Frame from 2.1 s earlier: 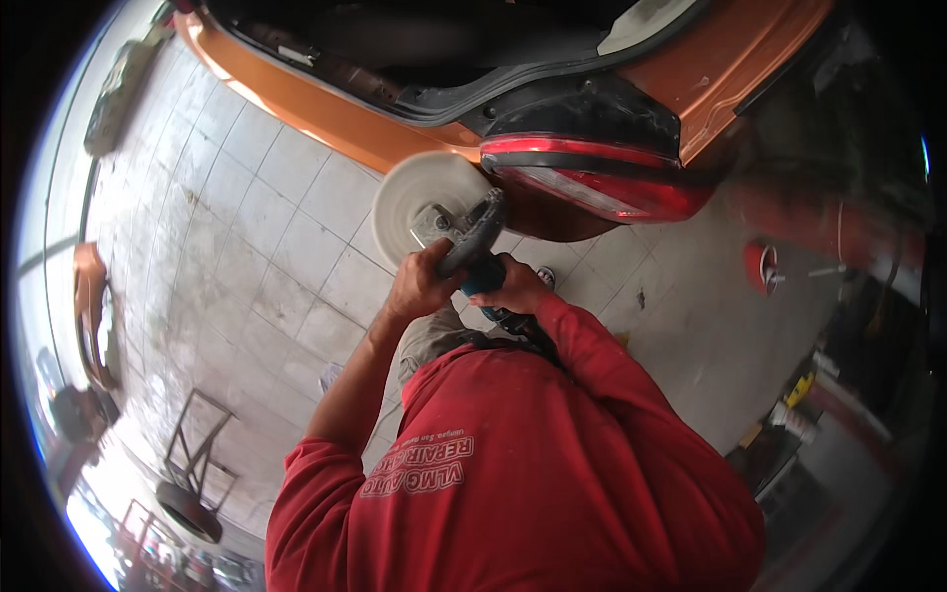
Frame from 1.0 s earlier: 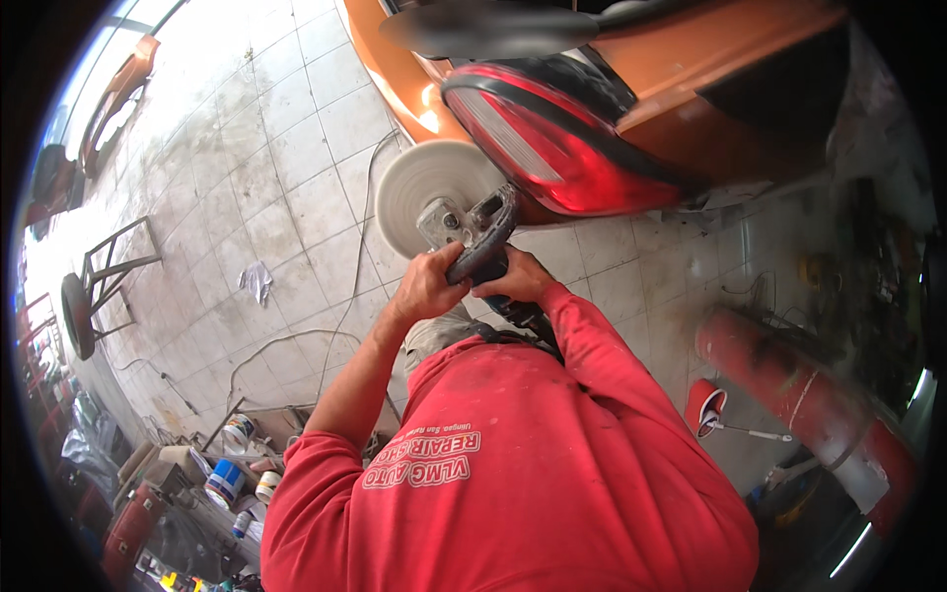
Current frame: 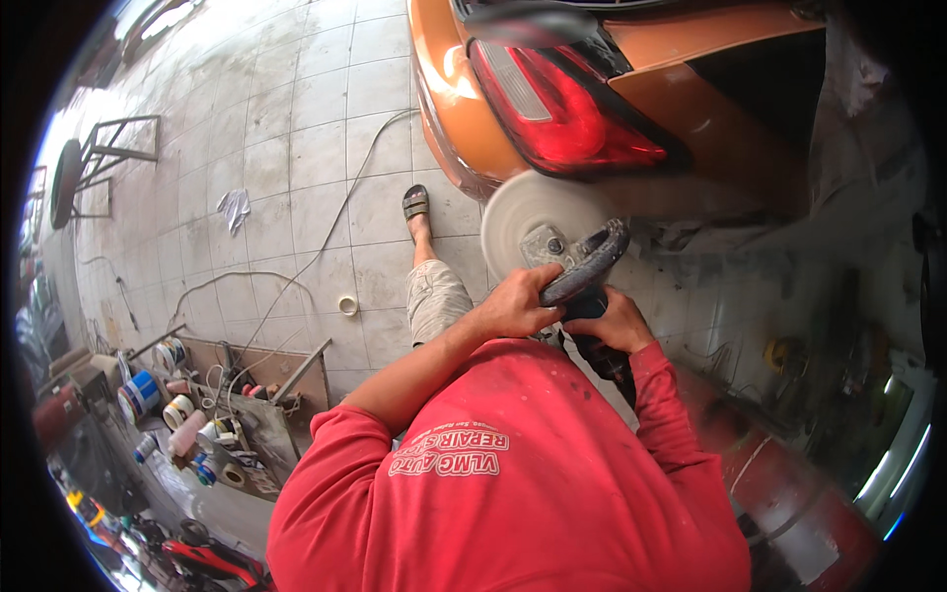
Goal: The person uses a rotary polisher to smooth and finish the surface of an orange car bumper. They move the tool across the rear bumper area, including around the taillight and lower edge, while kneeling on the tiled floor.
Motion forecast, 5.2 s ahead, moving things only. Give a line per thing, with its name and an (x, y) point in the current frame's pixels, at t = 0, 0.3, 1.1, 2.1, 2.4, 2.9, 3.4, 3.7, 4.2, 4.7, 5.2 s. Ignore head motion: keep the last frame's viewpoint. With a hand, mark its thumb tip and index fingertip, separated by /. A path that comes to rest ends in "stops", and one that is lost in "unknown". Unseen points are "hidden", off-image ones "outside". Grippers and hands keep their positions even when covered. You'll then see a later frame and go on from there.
rotary polisher with white pad: (559, 256) (503, 234) (460, 196) (409, 136) (393, 90) (409, 147) (402, 121) (424, 178) (479, 230) (468, 226) (558, 234)
left hand: (556, 311)/(554, 291) (501, 286)/(498, 267) (444, 238)/(450, 220) (383, 162)/(399, 150) (379, 88)/(377, 85) (408, 142)/(398, 144) (397, 127)/(396, 125) (424, 188)/(415, 188) (494, 257)/(486, 249) (489, 247)/(480, 244) (599, 260)/(584, 258)
right hand: (568, 329)/(582, 293) (511, 303)/(528, 271) (476, 267)/(479, 244) (411, 185)/(421, 182) (382, 128)/(399, 129) (404, 198)/(442, 191) (391, 170)/(427, 160) (432, 239)/(461, 218) (503, 292)/(522, 260) (510, 275)/(516, 241) (604, 275)/(600, 241)

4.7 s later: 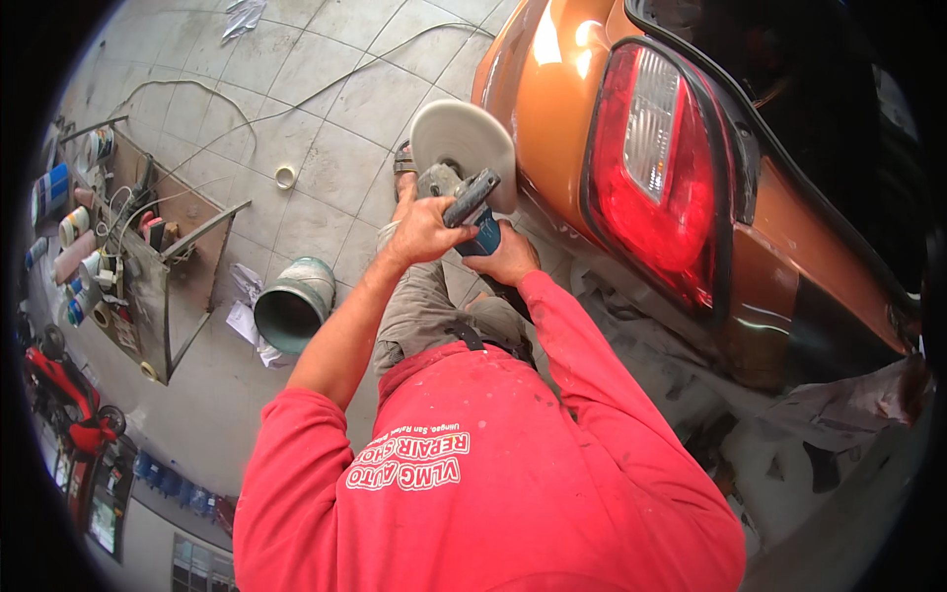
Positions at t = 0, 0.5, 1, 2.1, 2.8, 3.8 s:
rotary polisher with white pad: (460, 191) (539, 259) (534, 261) (617, 306) (550, 277) (525, 245)
left hand: (469, 233)/(461, 221) (563, 314)/(550, 301) (566, 309)/(552, 293) (651, 360)/(641, 344) (578, 302)/(562, 288) (560, 298)/(547, 279)
right hand: (467, 264)/(493, 231) (551, 318)/(567, 284) (548, 316)/(554, 273) (620, 352)/(622, 322) (569, 325)/(584, 282) (540, 305)/(549, 260)

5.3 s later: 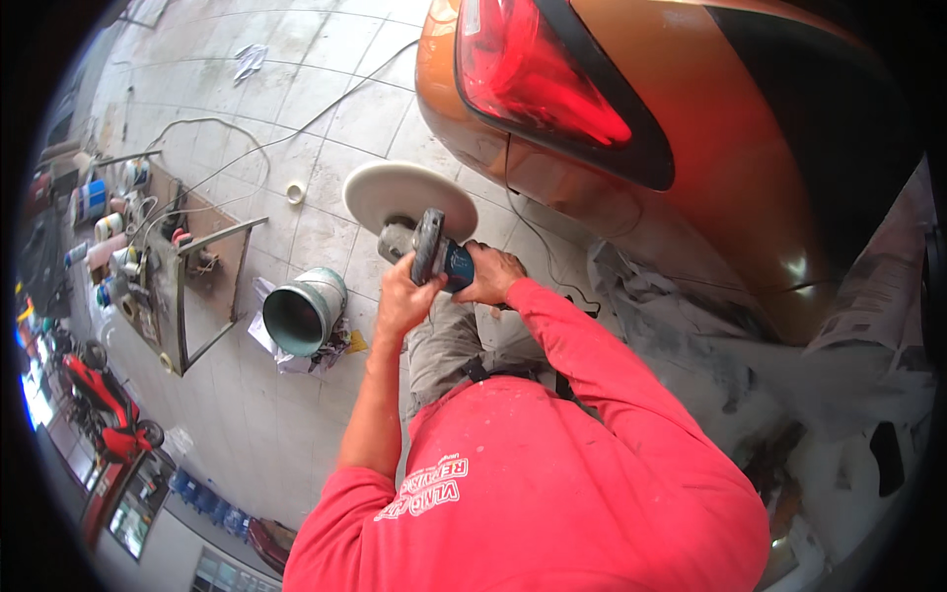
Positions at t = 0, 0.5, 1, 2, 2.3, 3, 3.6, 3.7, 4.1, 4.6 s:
rotary polisher with white pad: (419, 237) (462, 218) (454, 200) (468, 194) (475, 191) (454, 181) (447, 176) (447, 173) (454, 180) (452, 179)
left hand: (444, 276)/(435, 258) (485, 257)/(470, 251) (477, 253)/(474, 238) (501, 235)/(496, 223) (505, 237)/(501, 225) (475, 218)/(473, 206) (467, 214)/(465, 202) (468, 208)/(465, 196) (479, 219)/(477, 207) (472, 205)/(467, 196)
right hand: (458, 296)/(469, 250) (475, 269)/(497, 239) (464, 241)/(478, 214) (482, 226)/(490, 201) (491, 213)/(501, 192) (474, 219)/(481, 193) (466, 206)/(477, 182) (466, 206)/(475, 180) (473, 209)/(481, 187) (475, 214)/(485, 193)

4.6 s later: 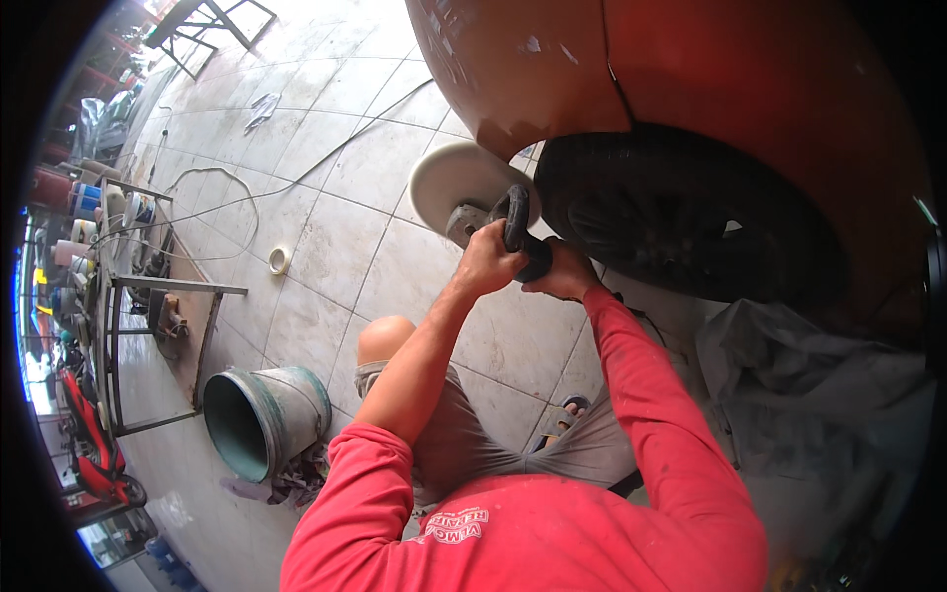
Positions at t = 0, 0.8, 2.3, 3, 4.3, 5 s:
rotary polisher with white pad: (487, 219) (487, 213) (466, 170) (453, 184) (582, 227) (787, 289)
left hand: (521, 253)/(512, 241) (526, 257)/(520, 241) (554, 283)/(543, 251) (491, 281)/(489, 248) (568, 366)/(570, 352) (749, 408)/(756, 399)
right hand: (527, 287)/(542, 254) (529, 281)/(544, 248) (482, 276)/(507, 226) (459, 273)/(493, 230) (541, 305)/(547, 284) (722, 354)/(703, 302)

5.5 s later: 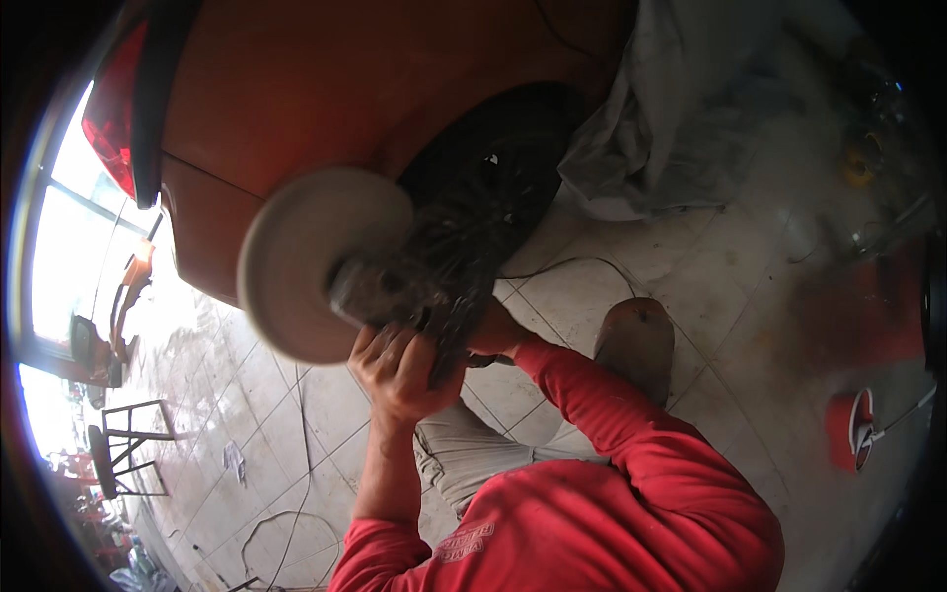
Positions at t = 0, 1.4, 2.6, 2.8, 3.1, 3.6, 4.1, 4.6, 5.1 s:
rotary polisher with white pad: (377, 286) (335, 370) (377, 359) (388, 356) (406, 350) (412, 333) (430, 305) (400, 355) (397, 362)
left hand: (449, 343)/(431, 349) (358, 380)/(350, 388) (375, 361)/(374, 359) (388, 356)/(389, 356) (410, 357)/(410, 356) (463, 344)/(450, 337) (503, 302)/(481, 281) (446, 367)/(434, 360) (431, 400)/(424, 379)
right hand: (428, 343)/(427, 305) (397, 398)/(389, 348) (429, 369)/(427, 329) (444, 365)/(439, 325) (468, 362)/(461, 321) (480, 342)/(465, 309) (503, 293)/(498, 280) (466, 358)/(453, 353) (452, 386)/(442, 373)

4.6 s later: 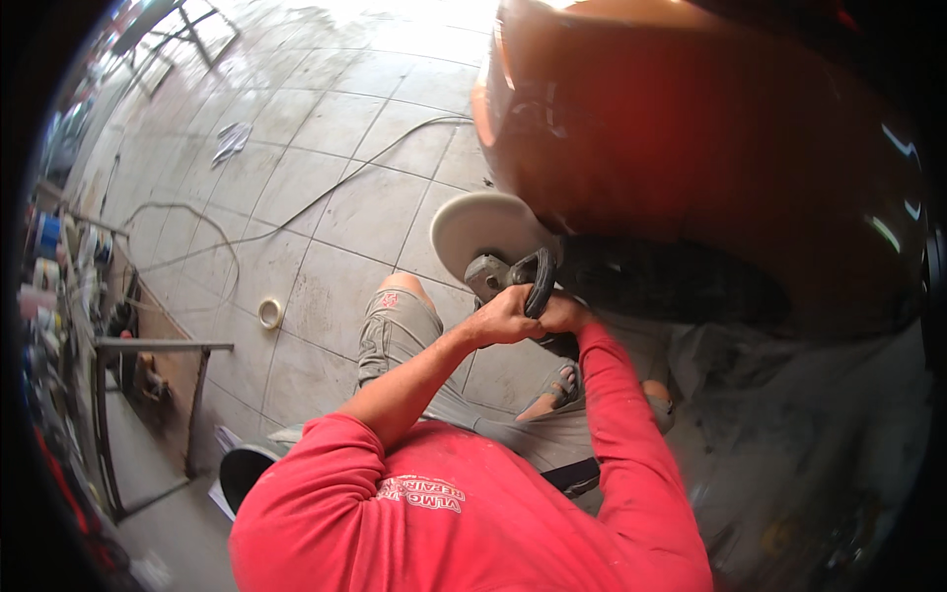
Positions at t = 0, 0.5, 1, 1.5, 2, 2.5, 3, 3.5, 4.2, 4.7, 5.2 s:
rotary polisher with white pad: (505, 269) (494, 270) (460, 165) (486, 237) (455, 143) (472, 201) (478, 203) (477, 207) (473, 218) (453, 164) (470, 225)
left hand: (541, 330)/(537, 314) (499, 334)/(511, 314) (462, 184)/(450, 187) (482, 278)/(467, 270) (454, 160)/(447, 157) (473, 228)/(462, 224) (478, 228)/(473, 223) (474, 229)/(472, 225) (472, 250)/(464, 243) (453, 191)/(445, 185) (470, 270)/(469, 255)
right hand: (528, 327)/(523, 311) (498, 331)/(498, 312) (459, 216)/(478, 193) (479, 285)/(486, 268) (444, 189)/(470, 169) (483, 247)/(489, 233) (481, 252)/(501, 231) (481, 255)/(501, 229) (478, 271)/(488, 249) (453, 215)/(472, 192) (474, 282)/(489, 257)

